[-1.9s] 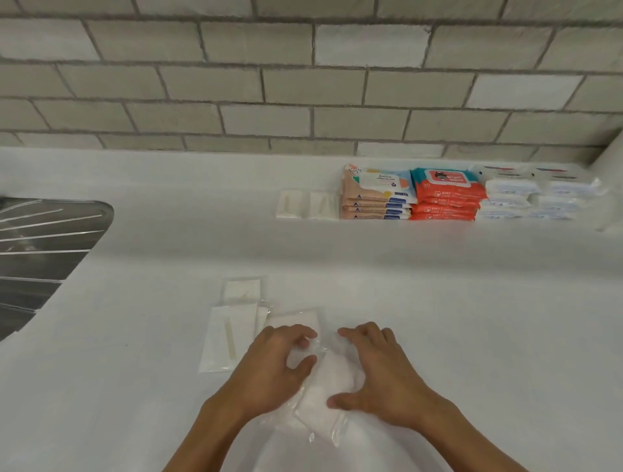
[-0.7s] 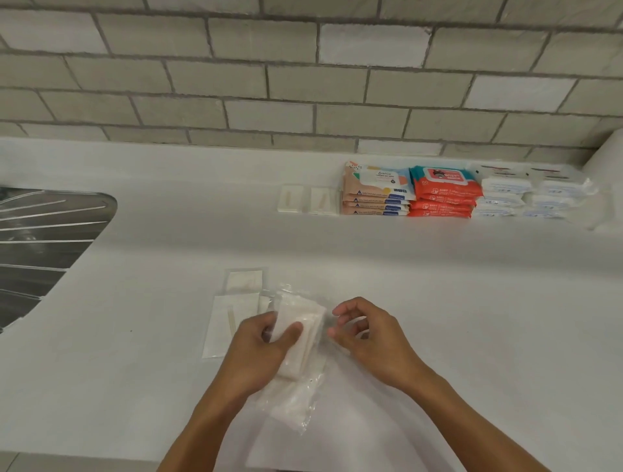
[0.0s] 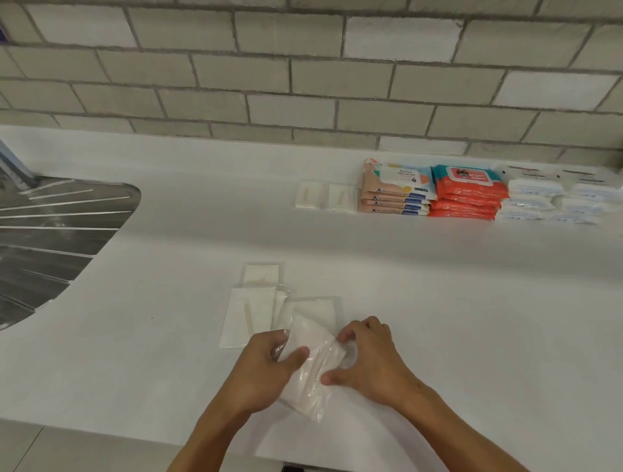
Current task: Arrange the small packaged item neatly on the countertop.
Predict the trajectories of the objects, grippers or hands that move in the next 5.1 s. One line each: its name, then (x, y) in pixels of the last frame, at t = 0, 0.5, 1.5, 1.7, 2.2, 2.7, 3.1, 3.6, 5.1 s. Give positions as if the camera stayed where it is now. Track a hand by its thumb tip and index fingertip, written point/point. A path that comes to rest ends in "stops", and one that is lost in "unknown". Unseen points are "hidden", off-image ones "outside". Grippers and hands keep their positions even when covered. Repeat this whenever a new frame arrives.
small white wrapped napkin packet: (304, 352) (292, 307) (299, 191) (306, 192) stops
small white wrapped napkin packet: (319, 384) (329, 307) (339, 191) (340, 186) (341, 192) stops
small white wrapped napkin packet: (311, 310) (311, 310) (311, 310) (311, 310) (311, 310) (311, 310) (311, 310) (311, 310) (327, 318)
left hand: (306, 345)/(311, 354) (293, 294)/(303, 293) (298, 192)/(299, 186) (302, 186)/(293, 181) (304, 190)/(289, 193) (312, 196)/(293, 187) (309, 198)/(293, 188) (295, 204)/(297, 195) (257, 288)/(261, 283)
right hand: (317, 378)/(336, 334) (325, 313)/(316, 307) (338, 208)/(337, 204) (338, 203)/(338, 199) (338, 202)/(343, 205) (346, 210)/(353, 214) (344, 208)/(346, 210) (342, 221)/(344, 218) (331, 324)/(332, 289)

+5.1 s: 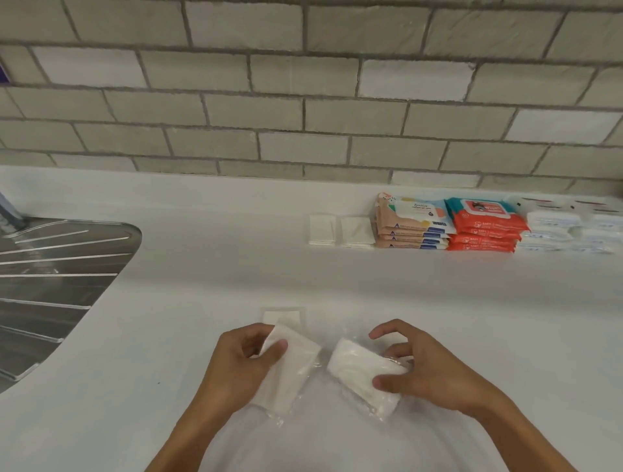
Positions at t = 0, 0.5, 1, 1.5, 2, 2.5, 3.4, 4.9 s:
wide white wrapped napkin packet: (286, 368) (323, 345) (317, 341) (291, 270) (313, 225) (320, 228) stops
small white wrapped napkin packet: (366, 376) (358, 364) (351, 331) (356, 271) (352, 228) (353, 228) stops
small white wrapped napkin packet: hidden (286, 407) (286, 407) (286, 407) (286, 407) hidden hidden (283, 362)
left hand: (284, 344)/(289, 338) (327, 326)/(330, 318) (334, 333)/(323, 309) (290, 260)/(286, 247) (305, 215)/(305, 207) (311, 220)/(298, 211) (315, 214)/(303, 209) (284, 366)/(273, 328)
right hand: (374, 385)/(370, 342) (358, 350)/(363, 336) (350, 342)/(353, 329) (362, 274)/(365, 273) (352, 236)/(353, 234) (355, 244)/(357, 245) (355, 237)/(362, 239) (306, 352)/(308, 348)

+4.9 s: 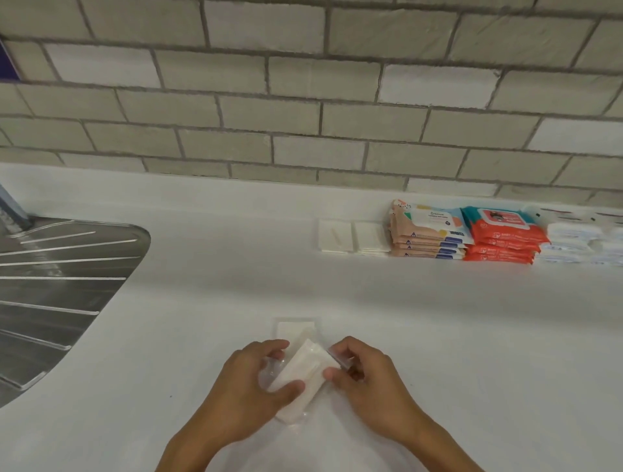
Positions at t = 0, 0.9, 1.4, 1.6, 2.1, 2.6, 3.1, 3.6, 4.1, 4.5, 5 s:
small white wrapped napkin packet: (304, 380) (232, 380) (258, 332) (284, 283) (324, 231) (335, 237) (336, 235) stops
small white wrapped napkin packet: (296, 333) (298, 346) (345, 305) (366, 268) (367, 239) (371, 236) (372, 235) (371, 236) stops
left hand: (303, 383)/(291, 342) (231, 374)/(234, 367) (258, 320)/(265, 316) (288, 264)/(289, 259) (325, 223)/(319, 215) (332, 228)/(318, 218) (333, 229)/(313, 223) (334, 263)/(326, 245) (317, 277)/(320, 261) (335, 239)/(330, 215) (347, 247)/(351, 228)
right hand: (325, 368)/(327, 364) (280, 360)/(315, 302) (342, 302)/(348, 289) (366, 275)/(370, 262) (364, 247)/(365, 248) (374, 239)/(377, 247) (373, 240)/(372, 253) (375, 282)/(382, 282) (372, 292)/(381, 287) (352, 245)/(353, 229) (366, 257)/(364, 236)

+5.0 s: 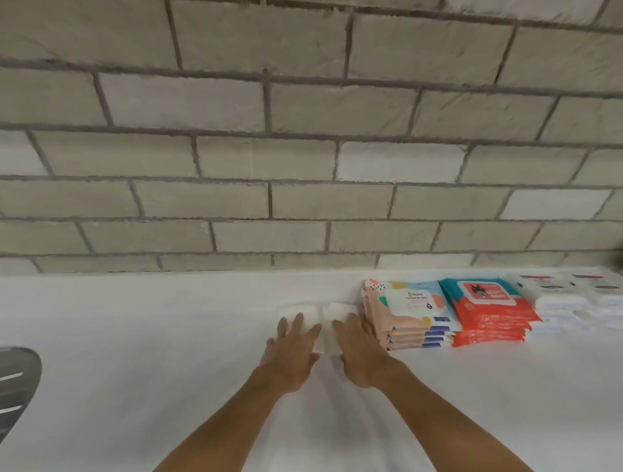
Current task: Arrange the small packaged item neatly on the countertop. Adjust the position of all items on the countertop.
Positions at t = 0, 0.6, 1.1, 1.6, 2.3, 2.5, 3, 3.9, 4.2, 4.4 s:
small white wrapped napkin packet: (301, 324) (297, 326) (289, 327) (266, 328) (210, 331) (194, 331) (152, 335) (111, 335) (109, 336) (105, 338)
small white wrapped napkin packet: (341, 319) (337, 322) (327, 324) (302, 323) (250, 324) (234, 325) (197, 327) (156, 328) (152, 330) (153, 335)
left hand: (317, 350)/(319, 320) (315, 348)/(315, 324) (304, 349)/(306, 324) (275, 351)/(278, 327) (219, 351)/(225, 327) (200, 351)/(208, 326) (155, 353)/(167, 327) (111, 360)/(123, 330) (112, 360)/(119, 320) (109, 367)/(111, 319)
right hand: (342, 358)/(335, 327) (342, 351)/(329, 323) (327, 348)/(318, 323) (300, 349)/(293, 327) (244, 351)/(238, 326) (227, 351)/(221, 327) (185, 352)/(181, 329) (141, 355)/(141, 325) (134, 360)/(140, 326) (133, 366)/(142, 333)

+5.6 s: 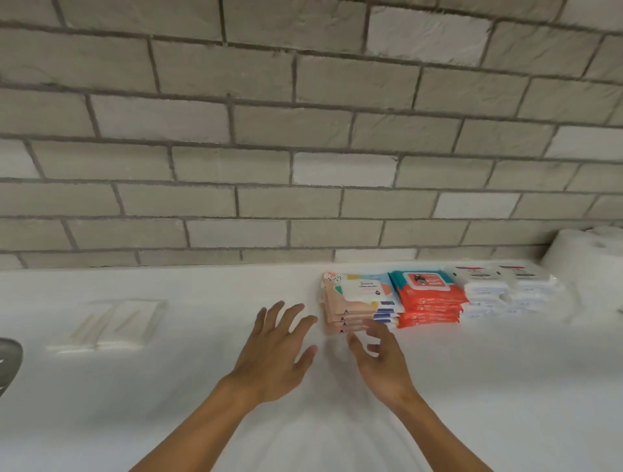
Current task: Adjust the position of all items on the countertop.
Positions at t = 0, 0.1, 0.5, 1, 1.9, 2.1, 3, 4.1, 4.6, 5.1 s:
stack of peach and blue wipe packs: (360, 301) (360, 301) (361, 298) (361, 300) (359, 299) (358, 299) (338, 298) (252, 303) (225, 303) (218, 304)
left hand: (316, 345)/(315, 314) (330, 333)/(324, 303) (356, 293)/(336, 277) (363, 293)/(339, 280) (355, 294)/(336, 278) (354, 293)/(336, 278) (336, 295)/(316, 281) (234, 296)/(224, 294) (198, 297)/(191, 289) (191, 304)/(185, 292)
right hand: (346, 330)/(362, 313) (350, 323)/(376, 306) (371, 307)/(397, 305) (383, 301)/(387, 317) (373, 301)/(372, 317) (377, 295)/(364, 310) (351, 296)/(359, 309) (264, 298)/(272, 318) (247, 296)/(253, 321) (242, 294)/(241, 326)

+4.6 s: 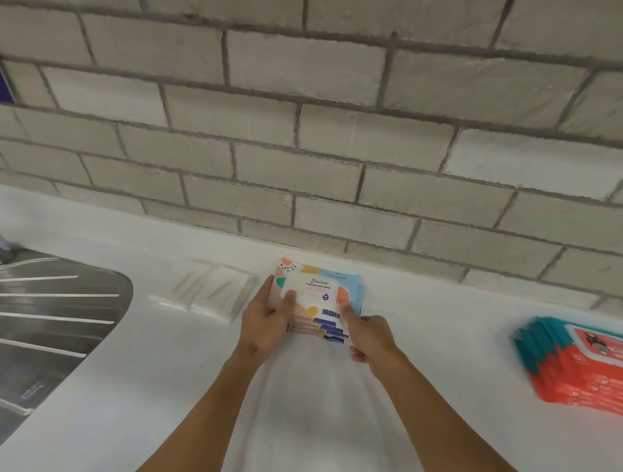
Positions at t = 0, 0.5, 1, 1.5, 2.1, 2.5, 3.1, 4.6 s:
stack of peach and blue wipe packs: (317, 299) (309, 297) stops
stack of red and teal wipe packs: (579, 362) (579, 362) (579, 362) (579, 362) (579, 362) (579, 362) (578, 363) (492, 342)
left hand: (293, 287)/(286, 275) (284, 292)/(279, 276) (279, 290)/(265, 273) (263, 296)/(255, 271) (472, 435)/(481, 391) (622, 457)/(590, 389) (617, 346)/(557, 329) (524, 328)/(481, 316)
right hand: (344, 298)/(343, 327) (339, 294)/(329, 328) (341, 296)/(333, 321) (362, 339)/(357, 340) outside outside outside (556, 356)/(543, 373)

